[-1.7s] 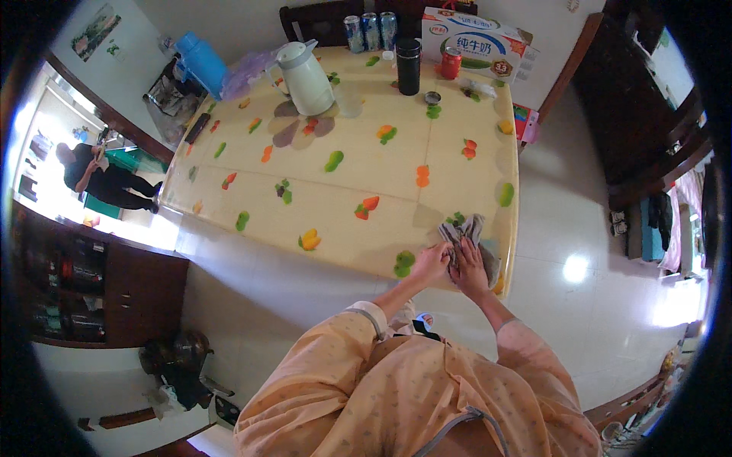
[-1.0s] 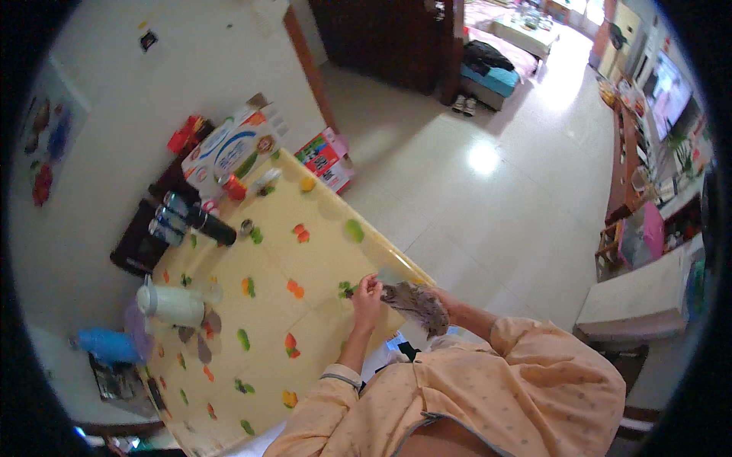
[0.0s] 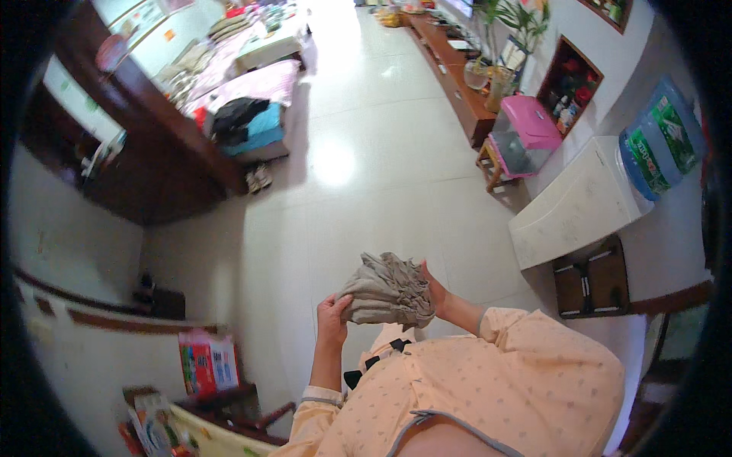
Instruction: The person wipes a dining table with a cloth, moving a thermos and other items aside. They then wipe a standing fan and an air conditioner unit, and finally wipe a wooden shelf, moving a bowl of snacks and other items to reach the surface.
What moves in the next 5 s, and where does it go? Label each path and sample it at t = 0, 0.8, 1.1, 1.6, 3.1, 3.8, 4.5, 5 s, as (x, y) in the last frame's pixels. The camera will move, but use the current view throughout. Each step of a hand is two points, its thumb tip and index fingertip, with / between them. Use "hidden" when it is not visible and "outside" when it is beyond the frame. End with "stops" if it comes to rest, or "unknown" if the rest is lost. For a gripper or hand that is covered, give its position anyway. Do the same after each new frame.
grey cleaning cloth: (388, 292) (394, 75) (386, 63) (382, 22) outside outside outside outside
left hand: (349, 299)/(351, 293) (376, 74)/(394, 76) (377, 60)/(384, 62) (380, 19)/(382, 20) outside outside outside outside
right hand: (421, 260)/(383, 272) (412, 92)/(396, 73) (398, 70)/(388, 60) (387, 28)/(387, 19) outside outside outside outside

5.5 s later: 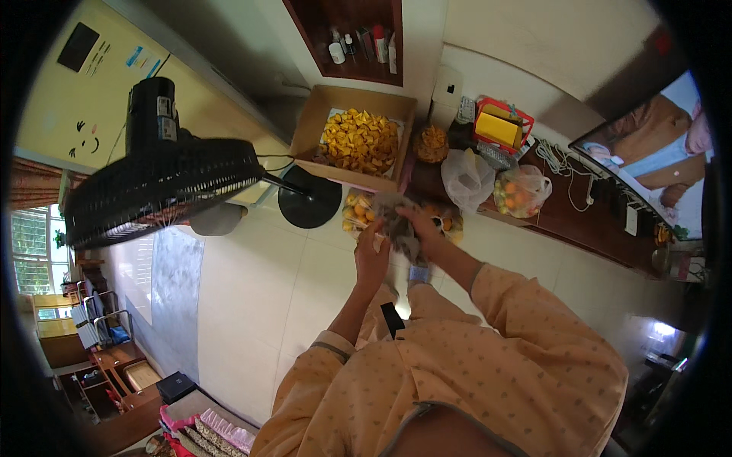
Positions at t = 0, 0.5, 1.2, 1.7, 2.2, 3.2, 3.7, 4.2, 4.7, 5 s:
grey cleaning cloth: (397, 224) (381, 89) (357, 66) (346, 72) (371, 80) (358, 249) (140, 120) (89, 210) (133, 90) (148, 128)
left hand: (387, 240)/(381, 220) (367, 154)/(362, 140) (358, 118)/(357, 112) (351, 131)/(350, 125) (375, 126)/(375, 118) (315, 251)/(322, 249) (95, 234)/(64, 243) (109, 228)/(71, 239) (97, 240)/(69, 228) (110, 243)/(79, 225)
right hand: (400, 208)/(394, 210) (375, 88)/(379, 77) (345, 74)/(346, 66) (336, 87)/(331, 76) (386, 99)/(377, 89) (362, 227)/(356, 228) (132, 160)/(125, 108) (77, 214)/(72, 197) (131, 92)/(133, 76) (177, 128)/(157, 135)

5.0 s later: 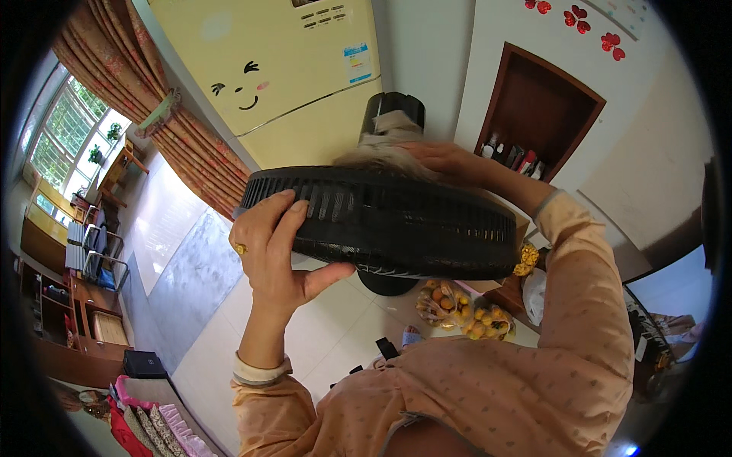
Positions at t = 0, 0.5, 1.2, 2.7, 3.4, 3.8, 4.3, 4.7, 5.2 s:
grey cleaning cloth: (385, 146) (400, 111) (386, 69) (399, 149) (385, 72) (404, 148) (257, 197) (274, 288) (318, 322)
left hand: (359, 266)/(301, 206) (356, 275)/(298, 208) (340, 50)/(354, 39) (404, 126)/(413, 120) (386, 90)/(397, 79) (388, 164)/(402, 156) (253, 177)/(264, 172) (262, 283)/(275, 263) (294, 296)/(299, 289)
right hand: (421, 171)/(402, 163) (404, 106)/(388, 91) (386, 23)/(389, 27) (364, 207)/(401, 191) (360, 201)/(391, 188) (369, 199)/(391, 185) (378, 164)/(401, 146) (259, 311)/(287, 297) (334, 366)/(341, 359)

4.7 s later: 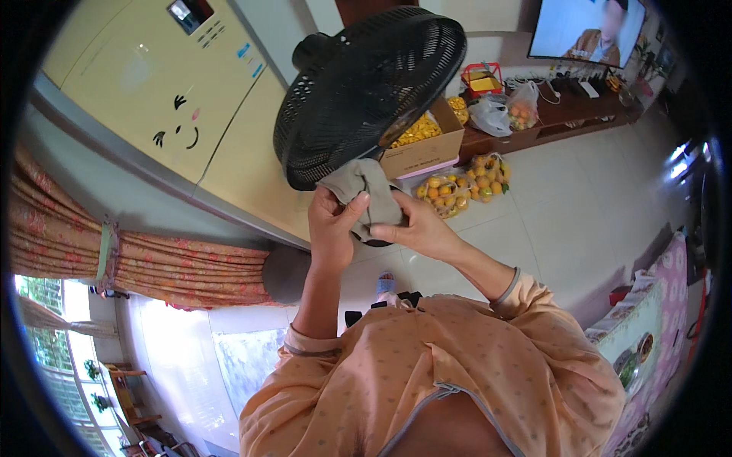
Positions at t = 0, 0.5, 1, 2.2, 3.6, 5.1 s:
grey cleaning cloth: (366, 194) (420, 180) (494, 185) (444, 85) (384, 153) (388, 180)
left hand: (357, 192)/(348, 171) (393, 156)/(389, 152) (457, 217)/(468, 191) (359, 92)/(342, 40) (339, 104)/(329, 48) (334, 106)/(314, 49)
right hand: (377, 230)/(378, 205) (462, 215)/(456, 214) (472, 176)/(467, 149) (434, 92)/(428, 84) (366, 141)/(381, 124) (408, 162)/(391, 159)

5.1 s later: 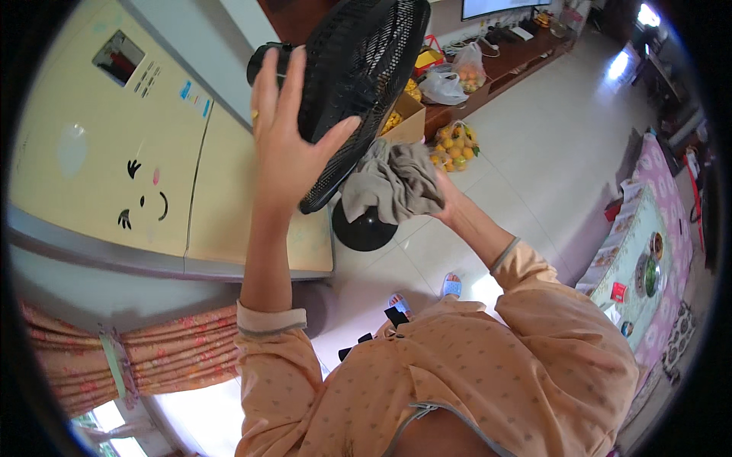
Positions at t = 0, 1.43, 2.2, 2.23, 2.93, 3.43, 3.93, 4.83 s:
grey cleaning cloth: (393, 182) (546, 282) (506, 267) (507, 264) (494, 288) (485, 285) (469, 265) (490, 261)
left hand: (337, 116)/(303, 50) (524, 283)/(526, 267) (486, 242)/(490, 235) (484, 242)/(489, 234) (488, 277)/(501, 266) (475, 274)/(481, 261) (454, 260)/(456, 244) (481, 259)/(484, 238)
right hand: (408, 157)/(390, 159) (562, 270)/(547, 261) (529, 283)/(527, 266) (533, 277)/(533, 260) (502, 297)/(509, 258) (496, 287)/(499, 279) (489, 298)/(483, 284) (513, 265)/(504, 258)

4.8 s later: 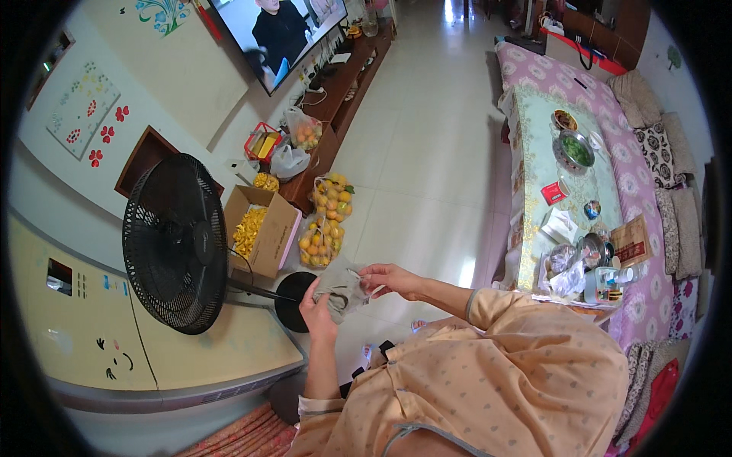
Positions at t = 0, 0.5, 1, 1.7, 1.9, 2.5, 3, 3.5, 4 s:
grey cleaning cloth: (342, 288) (368, 288) (369, 265) (155, 215) (140, 237) (222, 274) (152, 261) (113, 374) hidden
left hand: (329, 292)/(323, 275) (362, 301)/(361, 277) (378, 309)/(385, 297) (161, 275)/(126, 265) (171, 277)/(139, 262) (166, 269)/(128, 251) (172, 269)/(140, 254) (144, 438)/(137, 438) unknown
right hand: (365, 278)/(360, 276) (372, 272)/(365, 283) (372, 256)/(369, 258) (168, 264)/(159, 244) (154, 235)/(137, 220) (215, 244)/(213, 245) (177, 273)/(161, 257) (146, 393)/(125, 391) unknown

